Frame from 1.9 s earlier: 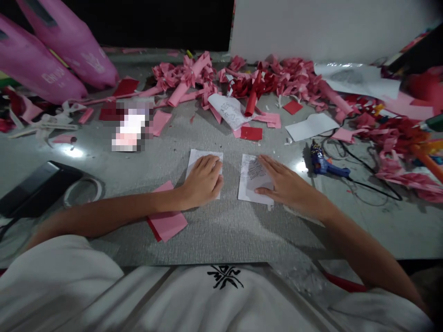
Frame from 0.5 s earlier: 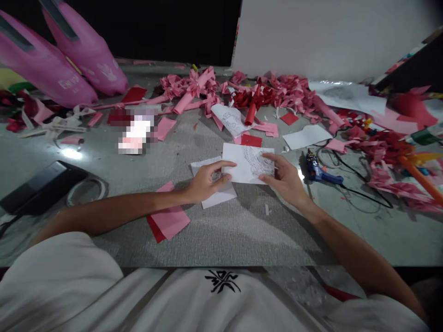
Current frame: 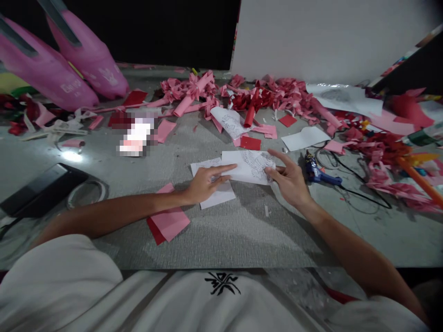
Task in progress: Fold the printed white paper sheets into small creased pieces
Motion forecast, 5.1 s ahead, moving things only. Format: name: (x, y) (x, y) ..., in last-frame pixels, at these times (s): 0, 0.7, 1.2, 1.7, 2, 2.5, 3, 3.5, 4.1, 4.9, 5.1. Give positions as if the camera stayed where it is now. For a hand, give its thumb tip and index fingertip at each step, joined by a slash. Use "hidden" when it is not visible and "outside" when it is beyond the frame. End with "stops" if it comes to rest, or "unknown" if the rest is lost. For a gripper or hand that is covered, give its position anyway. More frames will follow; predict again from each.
printed white paper sheet: (248, 167) (245, 169) (244, 186) (235, 183) (236, 187) (237, 173) (242, 176) (243, 184) stops
left hand: (232, 177)/(235, 164) (232, 177)/(235, 158) (233, 181)/(238, 178) (240, 183)/(233, 179) (235, 174)/(234, 172) (237, 183)/(236, 167) (235, 183)/(238, 171) (240, 183)/(236, 182) (240, 183)/(237, 178) (238, 186)/(235, 180) (238, 187)/(235, 179)
right hand: (264, 168)/(266, 151) (261, 171)/(261, 155) (247, 193)/(246, 174) (248, 194)/(242, 180) (254, 184)/(254, 162) (250, 185)/(248, 172) (253, 182)/(251, 169) (253, 179)/(253, 178) (249, 186)/(252, 176) (248, 190)/(252, 178) (249, 191)/(252, 179)

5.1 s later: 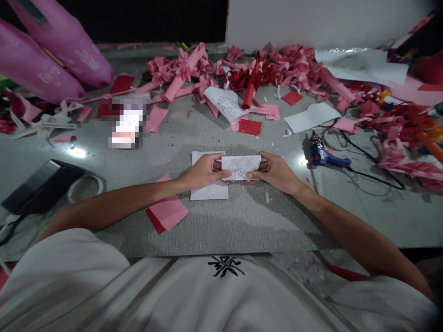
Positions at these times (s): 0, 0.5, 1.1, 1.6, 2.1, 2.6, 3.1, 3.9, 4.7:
printed white paper sheet: (240, 168) (243, 179) (243, 181) (240, 178) (239, 178) (240, 179) (241, 178) (240, 177) (239, 167)
left hand: (236, 175)/(233, 166) (240, 186)/(237, 179) (233, 186)/(242, 179) (233, 185)/(238, 175) (232, 185)/(231, 170) (232, 184)/(237, 170) (231, 191)/(233, 168) (232, 191)/(230, 177) (227, 188)/(232, 185)
right hand: (248, 178)/(252, 166) (247, 169)/(245, 170) (245, 168)/(243, 173) (245, 170)/(244, 163) (251, 176)/(248, 170) (254, 179)/(240, 169) (257, 175)/(260, 175) (257, 169)/(257, 171) (252, 170)/(256, 169)

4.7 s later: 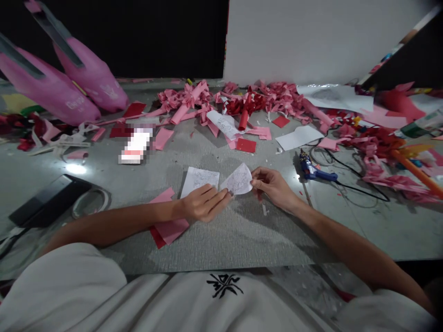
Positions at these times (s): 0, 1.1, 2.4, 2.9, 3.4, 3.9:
printed white paper sheet: (237, 181) (250, 180) (236, 186) (237, 192) (256, 173) (241, 191)
left hand: (226, 200)/(231, 198) (213, 185)/(218, 187) (226, 194)/(235, 190) (231, 202)/(240, 194) (219, 186)/(226, 181) (229, 196)/(227, 194)
right hand: (249, 183)/(252, 182) (257, 172)/(258, 176) (266, 174)/(261, 173) (246, 202)/(232, 200) (267, 185)/(257, 181) (250, 185)/(258, 169)

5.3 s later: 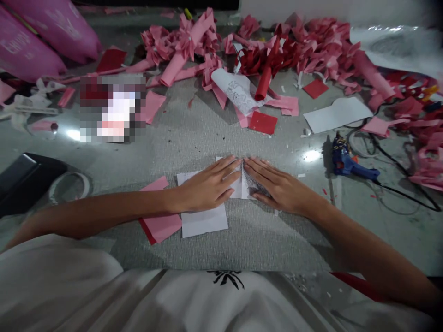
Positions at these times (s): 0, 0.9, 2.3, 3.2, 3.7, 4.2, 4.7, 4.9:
printed white paper sheet: (243, 179) (242, 175) (242, 168) (245, 167) (255, 167) (255, 166) (260, 171) (257, 172)
small torn white paper piece: hidden hidden hidden hidden (228, 165) (228, 163) (216, 160) (216, 159)
left hand: (232, 190)/(242, 177) (233, 185)/(242, 172) (233, 183)/(243, 175) (233, 182)/(243, 173) (234, 189)/(243, 179) (232, 189)/(243, 181) (230, 180)/(228, 181) (235, 183)/(239, 178)
right hand: (252, 195)/(245, 166) (254, 189)/(248, 163) (254, 189)/(241, 171) (253, 192)/(239, 175) (254, 193)/(241, 175) (253, 195)/(237, 183) (261, 184)/(258, 158) (262, 178)/(258, 163)

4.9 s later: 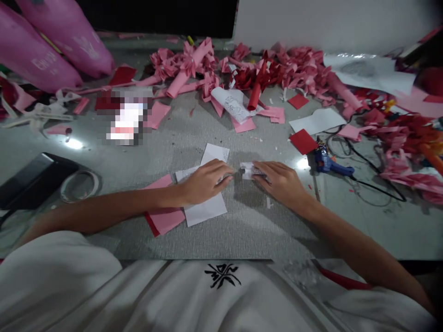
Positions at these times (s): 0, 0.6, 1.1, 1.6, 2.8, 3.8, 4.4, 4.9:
printed white paper sheet: (251, 171) (251, 174) (250, 175) (251, 176) (252, 185) (247, 178) (247, 178) (259, 167)
left hand: (232, 178)/(235, 175) (249, 178)/(242, 173) (246, 179)/(241, 175) (245, 177)/(245, 174) (250, 189)/(244, 190) (243, 170)/(236, 175) (242, 168)/(240, 172) (242, 171)/(242, 159)
right hand: (255, 175)/(251, 163) (251, 176)/(253, 169) (251, 179)/(251, 172) (250, 180)/(252, 172) (249, 176)/(247, 182) (268, 160)/(263, 164) (253, 172)/(251, 177) (265, 160)/(264, 167)

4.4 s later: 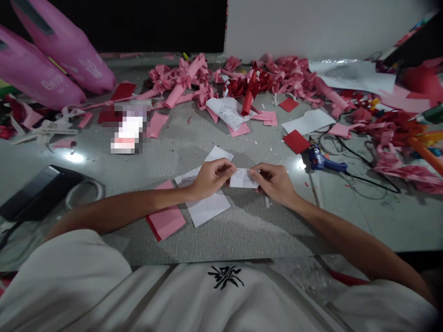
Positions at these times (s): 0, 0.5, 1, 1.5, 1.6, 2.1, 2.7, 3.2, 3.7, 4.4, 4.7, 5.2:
printed white paper sheet: (244, 179) (255, 168) (239, 177) (269, 149) (250, 173) (235, 175) (246, 168) (238, 169) (244, 184) (239, 176) stops
left hand: (239, 169)/(237, 174) (239, 172)/(239, 161) (236, 170)/(230, 180) (236, 166)/(238, 171) (239, 167)/(243, 173) (244, 173)/(231, 179) (241, 177)/(235, 150) (241, 175)/(241, 162) (242, 205)/(240, 183) (231, 182)/(240, 177) stops
right hand: (249, 172)/(248, 178) (260, 160)/(259, 167) (253, 161)/(254, 169) (282, 149)/(272, 153) (257, 171)/(251, 166) (240, 179)/(245, 173) (252, 165)/(255, 169) (250, 166)/(253, 153) (254, 172)/(250, 172) (248, 187)/(236, 171) stops

